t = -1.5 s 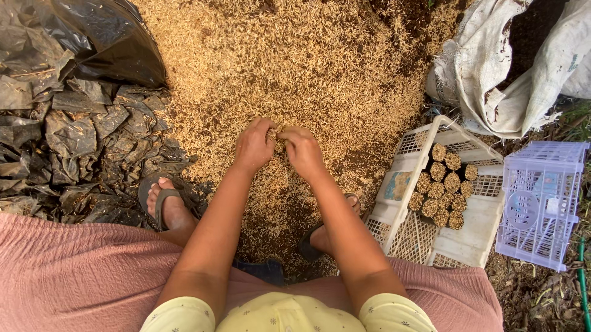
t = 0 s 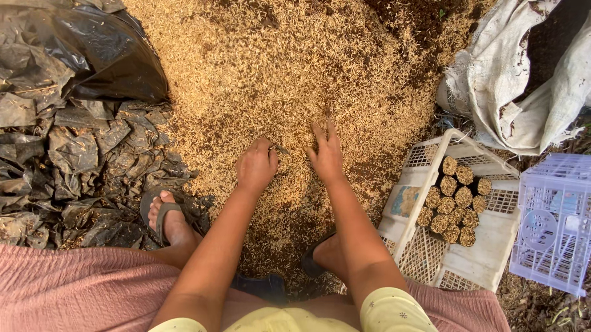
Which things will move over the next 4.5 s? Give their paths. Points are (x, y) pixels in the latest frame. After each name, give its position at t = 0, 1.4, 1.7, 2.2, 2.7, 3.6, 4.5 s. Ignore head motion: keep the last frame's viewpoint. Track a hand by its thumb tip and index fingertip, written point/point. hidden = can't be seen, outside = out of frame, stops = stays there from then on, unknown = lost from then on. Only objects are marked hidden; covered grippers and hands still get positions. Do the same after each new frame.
small black plastic seedling bag: (278, 151) (280, 154) (280, 156) (275, 161) (285, 162) (280, 157) (281, 159)
left hand: (270, 150)/(266, 146) (274, 150)/(280, 145) (274, 150)/(278, 144) (271, 147)/(275, 150) (284, 150)/(283, 154) (272, 167)/(265, 150) (277, 161)/(271, 152)
right hand: (305, 149)/(314, 126) (280, 160)/(285, 149) (285, 157)/(286, 150) (284, 163)/(278, 158) (286, 169)/(285, 158) (276, 169)/(290, 147) (282, 161)/(291, 149)

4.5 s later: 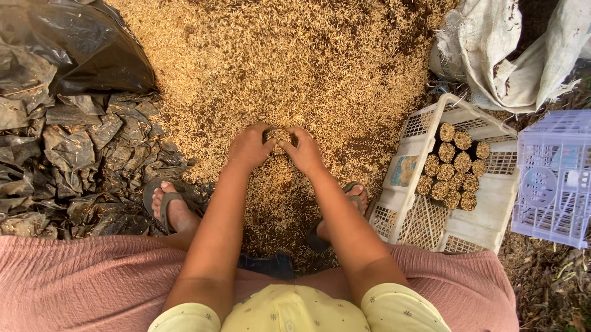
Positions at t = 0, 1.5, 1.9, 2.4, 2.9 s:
right hand: (279, 142)/(288, 129) (280, 134)/(283, 134) (295, 136)/(297, 133) (279, 139)/(267, 135) (274, 136)/(281, 143)

